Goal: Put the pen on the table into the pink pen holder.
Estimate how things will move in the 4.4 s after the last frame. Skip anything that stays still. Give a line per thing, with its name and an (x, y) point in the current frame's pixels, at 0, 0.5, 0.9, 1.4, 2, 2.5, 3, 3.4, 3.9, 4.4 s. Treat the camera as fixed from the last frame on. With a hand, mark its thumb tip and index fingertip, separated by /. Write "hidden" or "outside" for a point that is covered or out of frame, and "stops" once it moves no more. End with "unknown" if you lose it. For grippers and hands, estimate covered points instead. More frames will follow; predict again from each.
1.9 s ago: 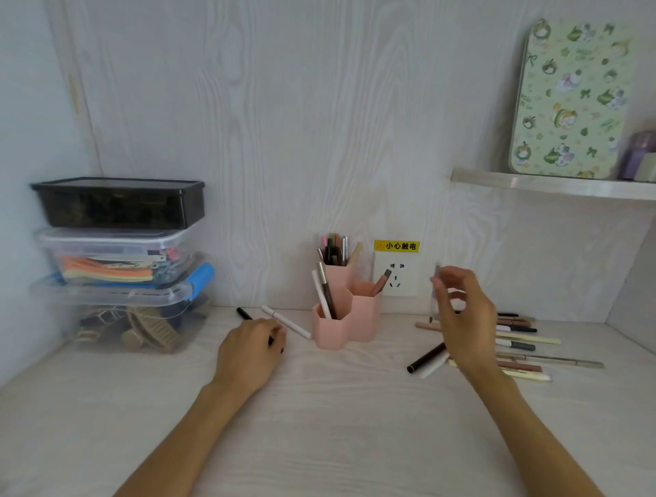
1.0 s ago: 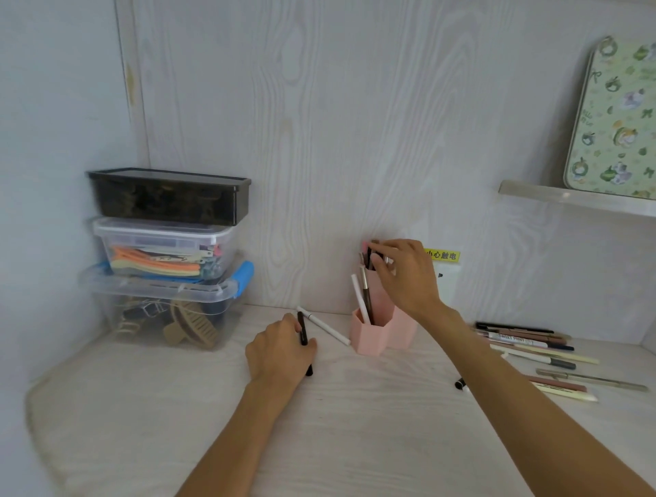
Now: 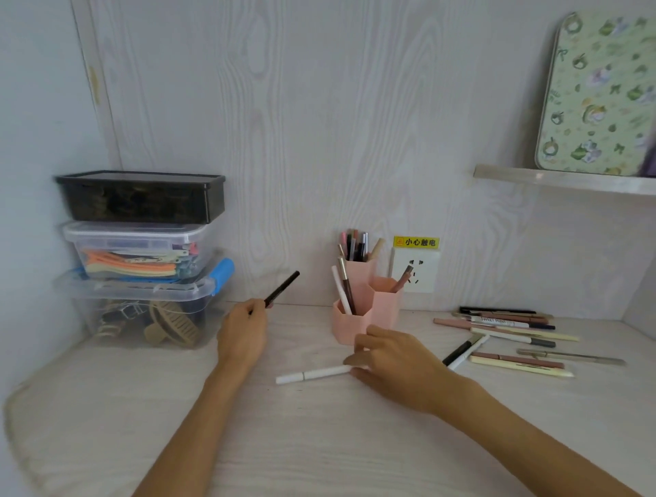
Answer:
black pen: (278, 292) (320, 228) (355, 242) hidden hidden hidden hidden hidden hidden hidden
plain white pen: (320, 373) (369, 350) (373, 349) (401, 333) (453, 288) (377, 237) (364, 249) (355, 257) stops
black pen with gold end: (460, 350) (460, 350) (460, 350) (460, 350) (415, 355) (332, 345) (333, 346) (329, 334) (315, 283) (337, 289)
white pen with patterned end: (468, 353) (468, 353) (468, 353) (468, 353) (427, 358) (336, 353) (337, 352) (331, 352) (331, 363) (334, 355)
left hand: (257, 302)/(273, 311) (312, 228)/(307, 224) (365, 233)/(349, 242) (393, 279)/(379, 287) (395, 359)/(391, 351) (294, 345)/(306, 336) (292, 338)/(300, 340) (292, 318)/(297, 319) (291, 245)/(291, 242) (325, 255)/(320, 253)
right hand: (351, 372)/(344, 366) (393, 357)/(390, 350) (397, 358)/(394, 348) (428, 318)/(426, 311) (488, 280)/(499, 275) (402, 210)/(412, 211) (354, 253)/(355, 246) (362, 361)/(361, 356) (374, 357)/(370, 352) (376, 356)/(372, 351)

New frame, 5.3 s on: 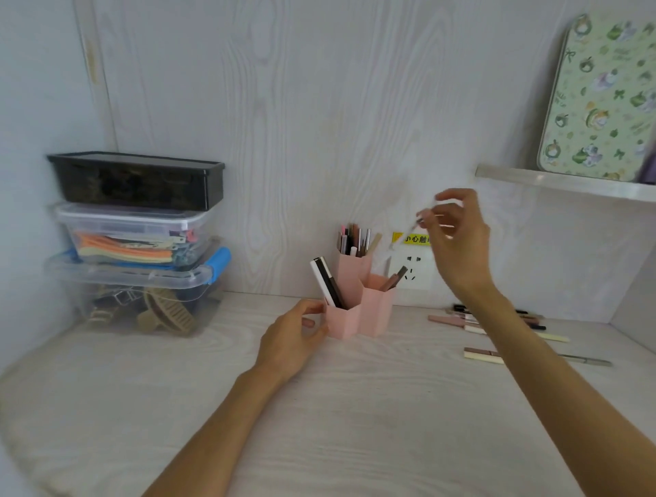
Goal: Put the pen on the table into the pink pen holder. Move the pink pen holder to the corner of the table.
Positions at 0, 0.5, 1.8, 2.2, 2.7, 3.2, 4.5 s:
white pen with patterned end: (404, 240) (364, 268) stops
thick cream pen: (487, 359) (487, 359) (428, 344) (383, 261) (345, 285) stops
rose-brown pen: (485, 351) hidden hidden (435, 344) (433, 339) (496, 306) (375, 272)
left hand: (329, 325)/(329, 306) (328, 318)/(327, 292) (406, 344)/(411, 336) (341, 240)/(331, 238) (332, 269)/(325, 253) (361, 319)/(354, 321) (369, 344)/(377, 339)
right hand: (428, 211)/(439, 200) (374, 259)/(362, 244) (440, 344)/(421, 329) (438, 346)/(435, 341) (444, 342)/(439, 335) (491, 312)/(502, 293) (491, 311)/(477, 301)

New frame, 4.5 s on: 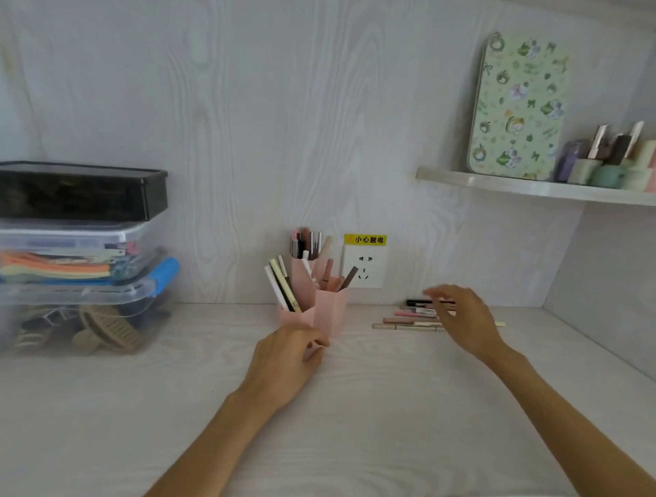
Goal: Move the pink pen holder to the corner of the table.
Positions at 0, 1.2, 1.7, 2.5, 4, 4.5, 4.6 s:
slim silver pen: (412, 327) (359, 243) (328, 237) hidden hidden hidden hidden
white pen with gray cap: (430, 324) (403, 332) (399, 334) (410, 304) hidden hidden hidden
dusty pink pen: (405, 320) (405, 320) (405, 320) (405, 320) (405, 320) (418, 326) (418, 318)
slim pale yellow pen: (498, 324) (498, 324) (498, 324) (498, 324) (462, 322) (419, 324) (418, 328)
left hand: (322, 344)/(330, 339) (308, 219)/(297, 209) (309, 207)/(304, 200) (294, 307)/(277, 299) (400, 329)/(408, 310) (393, 322)/(398, 308) (396, 311)/(396, 292)
right hand: (436, 304)/(424, 295) (403, 331)/(388, 324) (394, 334)/(385, 328) (420, 284)/(431, 258) (473, 329)/(470, 307) (429, 328)/(414, 309) (428, 331)/(412, 316)

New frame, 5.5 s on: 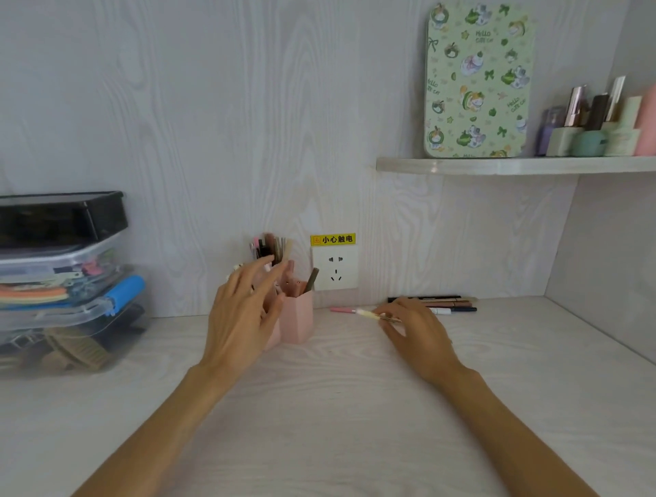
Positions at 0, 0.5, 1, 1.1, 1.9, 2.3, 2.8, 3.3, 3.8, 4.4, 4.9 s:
slim pale yellow pen: (379, 317) (331, 274) (273, 294) (264, 294) (229, 308) (259, 296) (256, 289) stops
silver pen with pink ends: (351, 310) (351, 310) (351, 310) (351, 310) (351, 310) (351, 310) (351, 310) (386, 318) (344, 321) (254, 218) (274, 254)
white marker with printed label: (437, 310) (437, 310) (437, 310) (437, 310) (437, 310) (437, 310) (437, 310) (437, 310) (408, 315) (376, 320) (370, 319)
left hand: (278, 295)/(280, 265) (255, 320)/(252, 325) (249, 318)/(248, 313) (249, 316)/(248, 313) (219, 288)/(206, 279) (242, 268)/(240, 257) (321, 294)/(328, 275) (364, 322)/(367, 308) (334, 312)/(336, 288) (240, 181)/(228, 177) (274, 263)/(272, 235)
right hand: (380, 319)/(372, 311) (344, 253)/(357, 226) (278, 296)/(268, 298) (276, 288)/(266, 296) (252, 303)/(245, 303) (328, 263)/(318, 268) (425, 319)/(421, 294) (408, 319)/(401, 304) (383, 327)/(364, 319) (391, 319)/(391, 305) (379, 321)/(381, 318)

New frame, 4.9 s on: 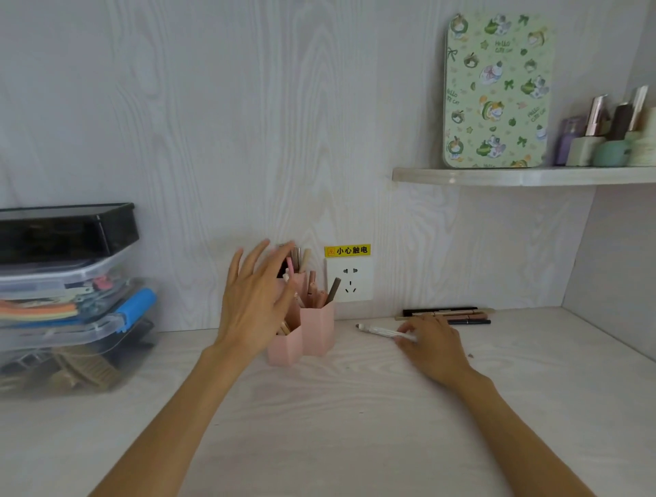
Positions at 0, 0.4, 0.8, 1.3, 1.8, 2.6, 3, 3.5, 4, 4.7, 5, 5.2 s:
white marker with printed label: (386, 332) (386, 297) (298, 272) (300, 291) (306, 296) stops
slim gold pen: hidden hidden hidden hidden (420, 317) (403, 328) (384, 332) (297, 239) (299, 269) hidden hidden hidden
slim gold pen: hidden hidden hidden hidden hidden hidden (399, 346) (389, 349) (395, 338) (438, 307) (400, 292) (344, 231)
rose-brown pen: (460, 317) (460, 317) (460, 317) (460, 317) (460, 317) (460, 317) (460, 317) (460, 317) (460, 317) (438, 365) (351, 377) (341, 377)
slim black pencil: (464, 322) (464, 322) (464, 322) (464, 322) (464, 322) (451, 337) (439, 333) stops
left hand: (291, 277)/(289, 247) (283, 327)/(248, 310) (288, 333)/(264, 323) (286, 336)/(251, 336) (316, 350)/(313, 345) (394, 326)/(392, 321) (379, 333)/(376, 331) (277, 207)/(269, 198) (295, 255)/(292, 254) (407, 359)/(407, 356) (319, 377)/(322, 370) (304, 374)/(309, 368)
right hand: (396, 335)/(397, 331) (396, 280)/(399, 266) (298, 260)/(302, 242) (307, 300)/(299, 276) (452, 331)/(459, 308) (426, 329)/(414, 321) (405, 340)/(400, 334) (392, 347)/(382, 342) (392, 342)/(385, 340) (456, 292)/(461, 290) (426, 279)/(433, 275) (378, 213)/(396, 197)

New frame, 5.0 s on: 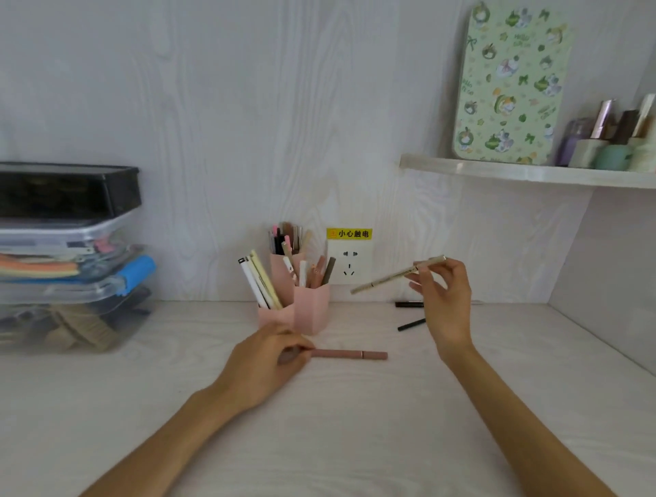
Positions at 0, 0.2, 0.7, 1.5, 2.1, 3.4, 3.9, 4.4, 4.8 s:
slim gold pen: (398, 275) (351, 209) (284, 247) (284, 246) hidden hidden hidden hidden hidden
rose-brown pen: (343, 355) (332, 353) (305, 340) (298, 319) (288, 205) (291, 236) hidden hidden hidden
slim black pencil: (414, 324) (414, 324) (414, 324) (393, 319) (382, 323) (374, 268) (294, 217) (294, 240) (294, 240)
left hand: (313, 351)/(317, 345) (299, 347)/(304, 342) (275, 342)/(272, 335) (271, 314)/(273, 306) (272, 175)/(272, 167) (289, 341)/(287, 342) (286, 340)/(288, 340) (286, 342)/(289, 342) (302, 348)/(305, 347)
right hand: (424, 264)/(431, 260) (385, 194)/(404, 180) (290, 230)/(285, 223) (398, 317)/(387, 314) (373, 318)/(360, 315) (386, 257)/(409, 218) (303, 209)/(309, 185) (374, 235)/(368, 225) (427, 313)/(426, 294)

